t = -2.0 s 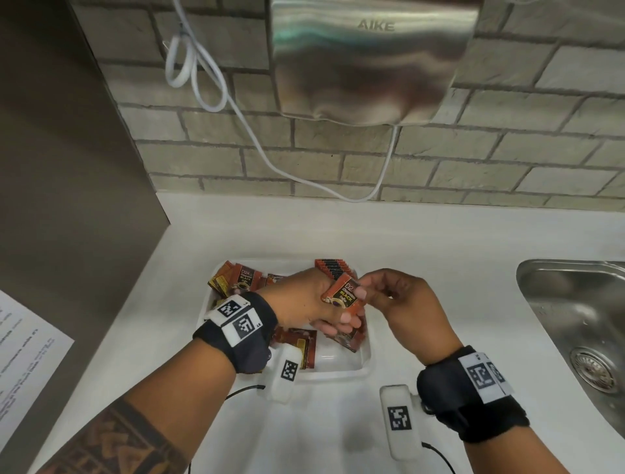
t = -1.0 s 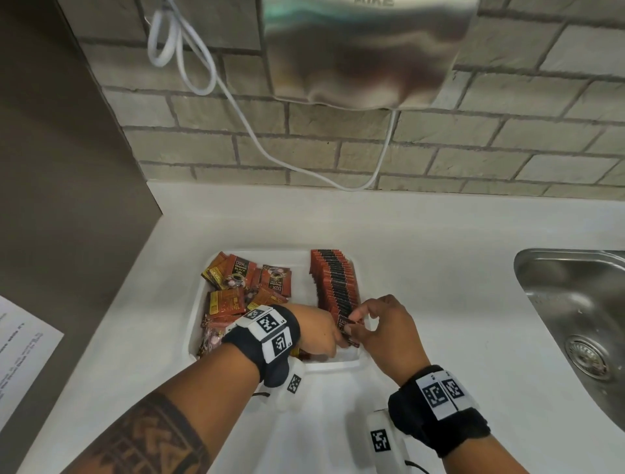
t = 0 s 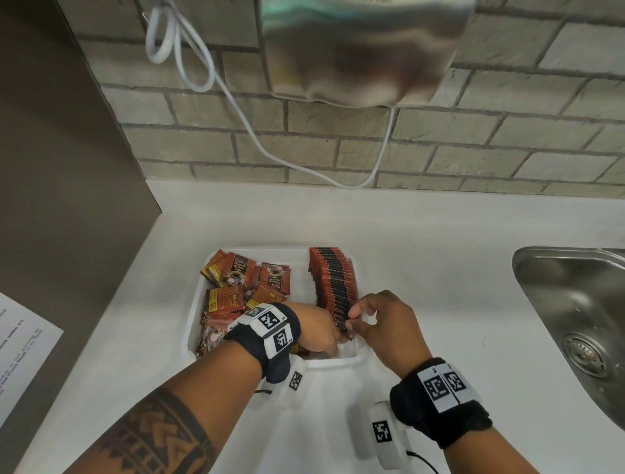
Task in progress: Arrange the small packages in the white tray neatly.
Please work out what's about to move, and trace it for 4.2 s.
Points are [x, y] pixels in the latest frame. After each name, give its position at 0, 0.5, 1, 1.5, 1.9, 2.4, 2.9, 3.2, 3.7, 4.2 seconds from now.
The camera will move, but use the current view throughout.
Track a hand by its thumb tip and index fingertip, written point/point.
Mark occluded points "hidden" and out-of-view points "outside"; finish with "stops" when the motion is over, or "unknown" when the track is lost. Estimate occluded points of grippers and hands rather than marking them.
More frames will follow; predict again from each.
bunch of red-orange coffee sachets: [291, 340] [291, 340] [291, 340] [291, 340] [286, 343] [275, 332] [274, 345] [287, 341] [295, 336] [290, 331]
left hand: [331, 352]/[337, 345] [335, 349]/[343, 341] [322, 341]/[312, 342] [280, 340]/[299, 308] [277, 350]/[288, 320] [270, 333]/[278, 316] [284, 302]/[288, 294] [300, 308]/[309, 280] [293, 312]/[292, 293] [275, 318]/[274, 302]
right hand: [349, 323]/[352, 317] [348, 324]/[351, 317] [354, 314]/[357, 312] [295, 365]/[295, 348] [294, 363]/[294, 353] [287, 343]/[295, 319] [286, 347]/[290, 334] [297, 345]/[301, 331] [302, 344]/[305, 328] [299, 338]/[303, 323]

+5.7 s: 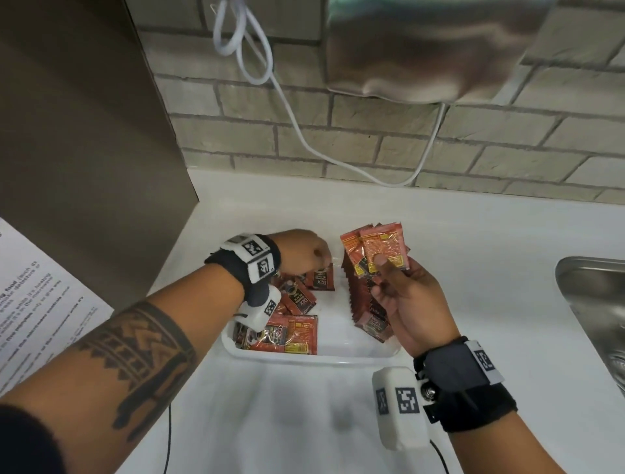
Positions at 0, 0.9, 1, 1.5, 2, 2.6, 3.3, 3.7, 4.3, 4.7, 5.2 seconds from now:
bunch of red-orange coffee sachets: [376, 249] [366, 254] [361, 255] [349, 251] [320, 249] [306, 248] [305, 248] [294, 243] [305, 261] [299, 249] [312, 253]
orange coffee sachet: hidden [314, 260] [309, 255] [288, 231] hidden hidden hidden hidden hidden hidden hidden
left hand: [330, 261]/[327, 264] [312, 258]/[305, 258] [308, 250]/[295, 256] [273, 229]/[275, 219] [310, 250]/[330, 237] [319, 255]/[323, 252] [323, 241]/[325, 231] [315, 245]/[320, 221] [328, 271]/[326, 262] [322, 255]/[325, 239] [335, 269]/[332, 245]
right hand: [379, 258]/[375, 257] [370, 263]/[364, 260] [365, 263]/[359, 259] [351, 257]/[347, 259] [322, 255]/[317, 258] [318, 251]/[331, 235] [330, 246]/[341, 236] [338, 261]/[344, 235] [336, 245]/[339, 214] [321, 280]/[323, 253] [326, 256]/[331, 238]

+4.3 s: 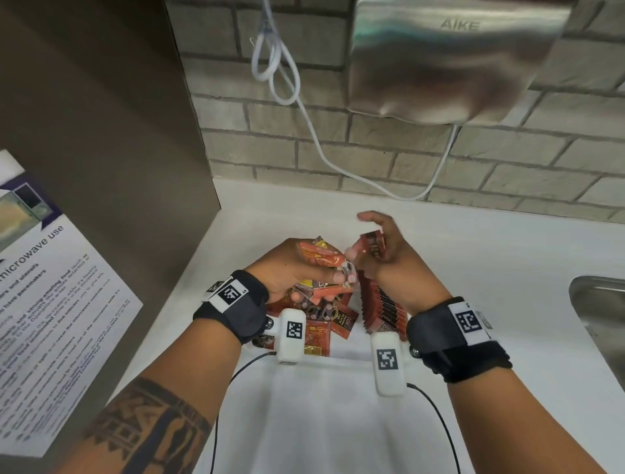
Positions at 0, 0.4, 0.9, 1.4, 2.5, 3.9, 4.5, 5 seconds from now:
bunch of red-orange coffee sachets: [321, 266] [317, 254] [328, 258] [331, 258] [311, 244] [332, 256] [370, 259] [373, 255]
left hand: [344, 276]/[341, 267] [338, 261]/[341, 246] [350, 274]/[347, 251] [340, 260]/[341, 244] [326, 230]/[323, 224] [349, 263]/[342, 246] [316, 265]/[343, 249] [327, 248]/[328, 219]
right hand: [352, 252]/[355, 223] [337, 284]/[339, 259] [341, 261]/[347, 245] [350, 265]/[352, 249] [352, 265]/[353, 240] [330, 290]/[324, 277] [354, 233]/[347, 240] [352, 253]/[354, 233]

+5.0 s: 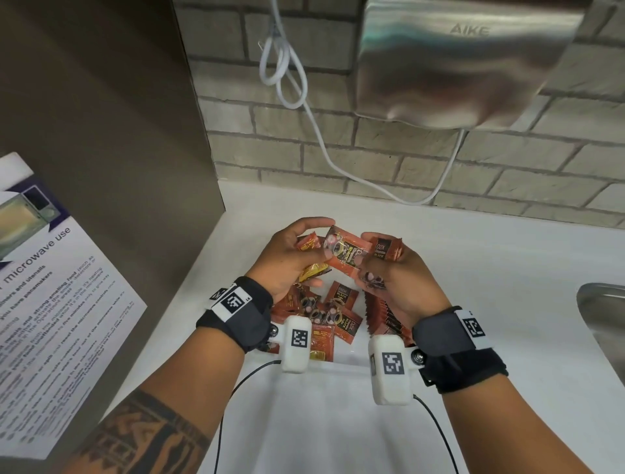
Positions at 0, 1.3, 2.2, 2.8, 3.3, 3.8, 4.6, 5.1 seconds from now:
bunch of red-orange coffee sachets: [379, 260] [380, 260] [363, 271] [357, 263] [329, 253] [331, 252] hidden hidden
left hand: [332, 252]/[334, 223] [349, 286]/[353, 253] [353, 283]/[385, 239] [351, 286]/[377, 242] [357, 242]/[357, 220] [351, 246]/[360, 229] [335, 315]/[350, 304] [323, 312]/[342, 309]
right hand: [357, 258]/[360, 237] [358, 254]/[363, 240] [345, 273]/[335, 266] [340, 257]/[337, 258] [338, 256]/[329, 247] [339, 254]/[341, 240] [379, 255]/[369, 251] [371, 253]/[362, 251]

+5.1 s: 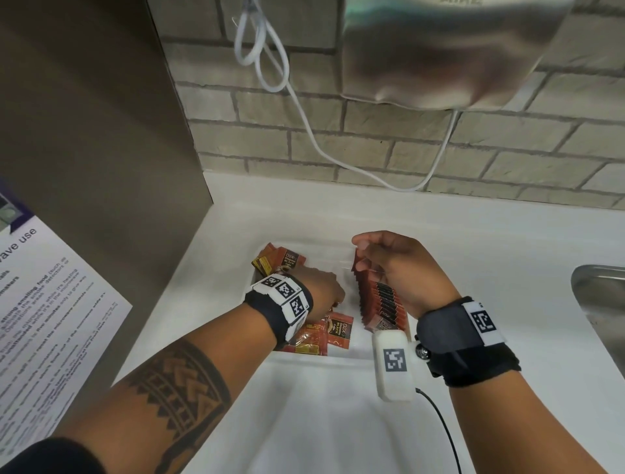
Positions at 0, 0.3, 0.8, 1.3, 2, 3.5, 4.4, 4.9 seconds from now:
bunch of red-orange coffee sachets: hidden hidden [330, 248] [305, 252] hidden [308, 252] [321, 247] [328, 244]
red coffee sachet: hidden hidden [339, 248] [341, 236] [339, 257] [335, 260] hidden hidden
red coffee sachet: hidden hidden hidden hidden hidden [339, 240] [339, 256] [340, 261]
left hand: [316, 305]/[335, 301] [315, 290]/[336, 283] [345, 273]/[350, 253] [328, 268]/[314, 268] [340, 279]/[331, 287] [331, 273]/[314, 277] [346, 283]/[326, 289] [343, 258]/[341, 257]
right hand: [363, 244]/[352, 242] [367, 246]/[359, 241] [344, 243]/[348, 233] [352, 225]/[350, 226] [350, 249]/[341, 254] [345, 226]/[346, 229] [354, 249]/[343, 255] [339, 237]/[342, 237]

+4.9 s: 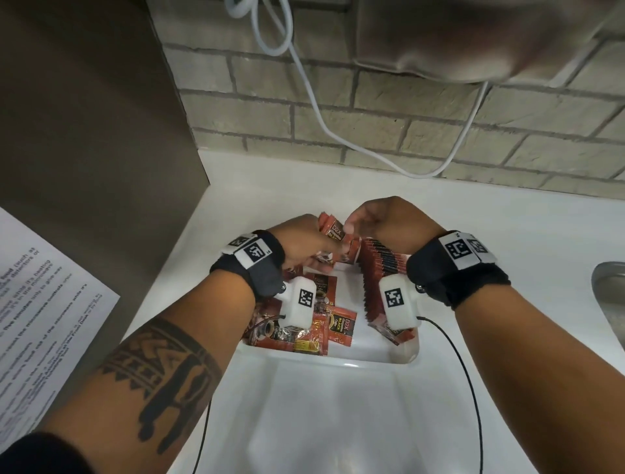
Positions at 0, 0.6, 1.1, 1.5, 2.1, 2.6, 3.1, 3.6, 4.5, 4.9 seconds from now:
bunch of red-orange coffee sachets: [332, 235] [313, 233] hidden hidden hidden [334, 233] [308, 237] hidden hidden [337, 234]
red coffee sachet: [336, 232] [346, 231] [342, 248] [343, 246] [342, 250] [342, 250] [342, 250] hidden hidden hidden
red coffee sachet: hidden hidden hidden hidden hidden [340, 231] [348, 226] [343, 248] [343, 249] hidden
left hand: [348, 250]/[346, 249] [339, 260]/[331, 257] [345, 280]/[331, 286] [345, 275]/[330, 281] [342, 276]/[334, 278] [351, 252]/[350, 245] [314, 257]/[309, 257] [335, 280]/[327, 283] [341, 277]/[330, 282] [353, 254]/[348, 252]
right hand: [344, 227]/[348, 227] [355, 217]/[356, 218] [354, 240]/[348, 248] [360, 241]/[349, 248] [358, 229]/[348, 234] [348, 228]/[352, 226] [367, 215]/[364, 219] [359, 245]/[351, 253] [357, 232]/[350, 237] [350, 228]/[352, 227]

